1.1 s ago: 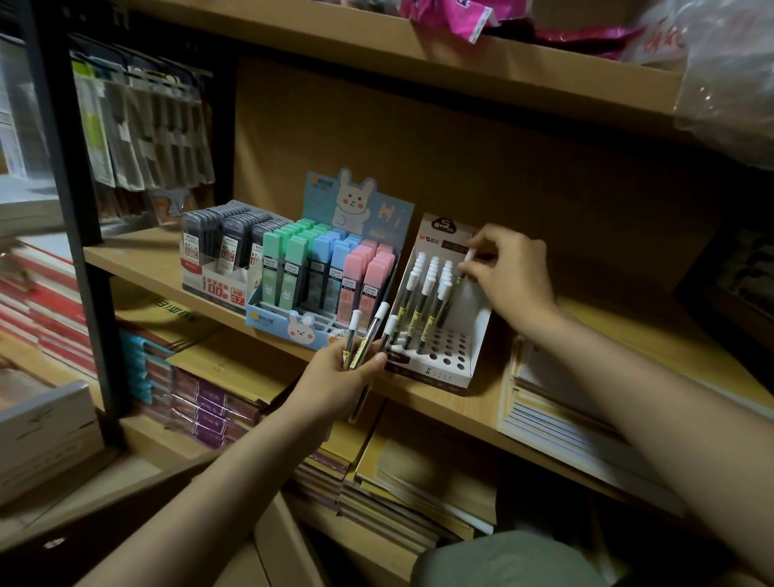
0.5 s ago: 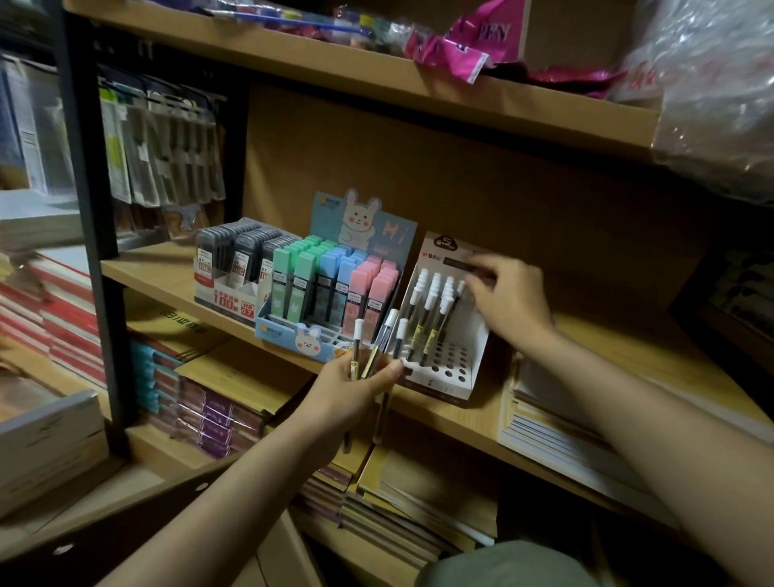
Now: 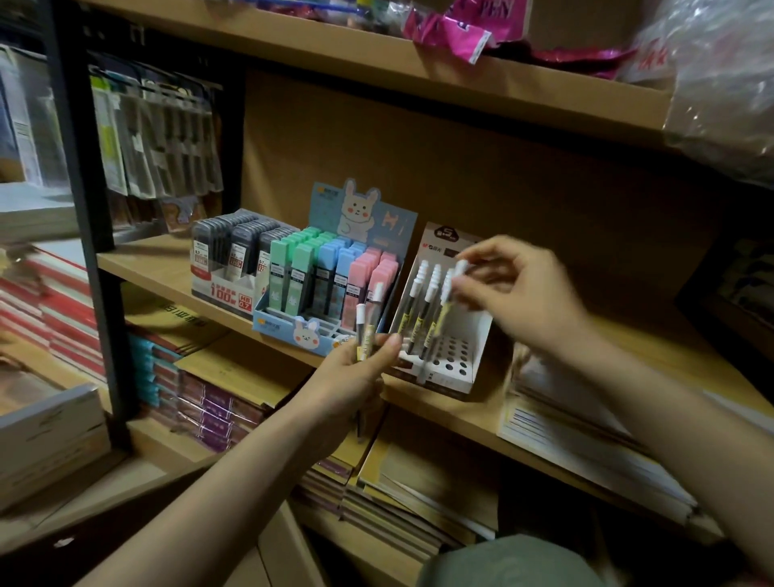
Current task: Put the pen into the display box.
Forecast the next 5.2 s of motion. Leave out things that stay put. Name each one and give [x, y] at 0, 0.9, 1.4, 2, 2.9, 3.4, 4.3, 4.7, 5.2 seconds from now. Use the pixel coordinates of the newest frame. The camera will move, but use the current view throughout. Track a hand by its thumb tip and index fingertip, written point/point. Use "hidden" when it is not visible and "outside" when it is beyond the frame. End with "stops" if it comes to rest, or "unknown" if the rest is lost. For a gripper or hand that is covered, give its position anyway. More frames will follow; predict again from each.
white-capped gel pen: [369, 333] [371, 368] [398, 351] [473, 302] [448, 312] [450, 310] hidden hidden hidden
white-capped gel pen: [360, 351] [372, 338] [390, 335] [367, 335] [389, 349] [452, 319] [443, 303] hidden hidden
left hand: [401, 338]/[406, 344] [379, 343]/[396, 358] [405, 348]/[423, 347] [375, 343]/[393, 345] [392, 360]/[403, 359] [422, 375]/[411, 332] [435, 330]/[458, 264] [440, 337]/[455, 263] [320, 271]/[321, 227]
right hand: [453, 285]/[454, 263] [459, 276]/[461, 266] [433, 288]/[437, 273] [474, 276]/[483, 254] [462, 289]/[463, 269] [466, 287]/[466, 270] [455, 285]/[455, 274] [437, 278]/[433, 260] [339, 266]/[356, 245]

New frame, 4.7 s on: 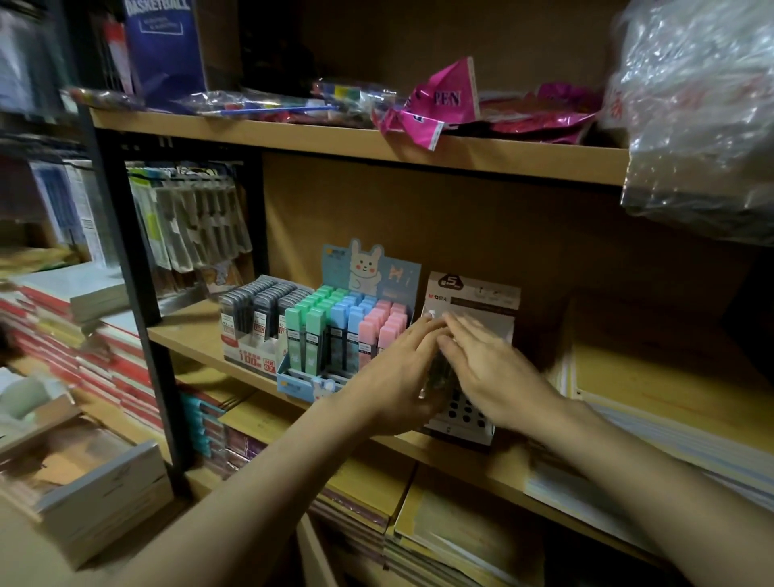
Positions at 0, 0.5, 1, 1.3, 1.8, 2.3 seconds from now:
left hand: [449, 393]/[457, 317] [330, 333]/[330, 290] [278, 304]/[275, 276] [293, 289]/[292, 259] [431, 378]/[427, 324] [373, 343]/[395, 281]
right hand: [437, 336]/[438, 312] [345, 329]/[364, 302] [318, 325]/[329, 289] [349, 300]/[352, 263] [437, 363]/[442, 313] [461, 329]/[453, 303]

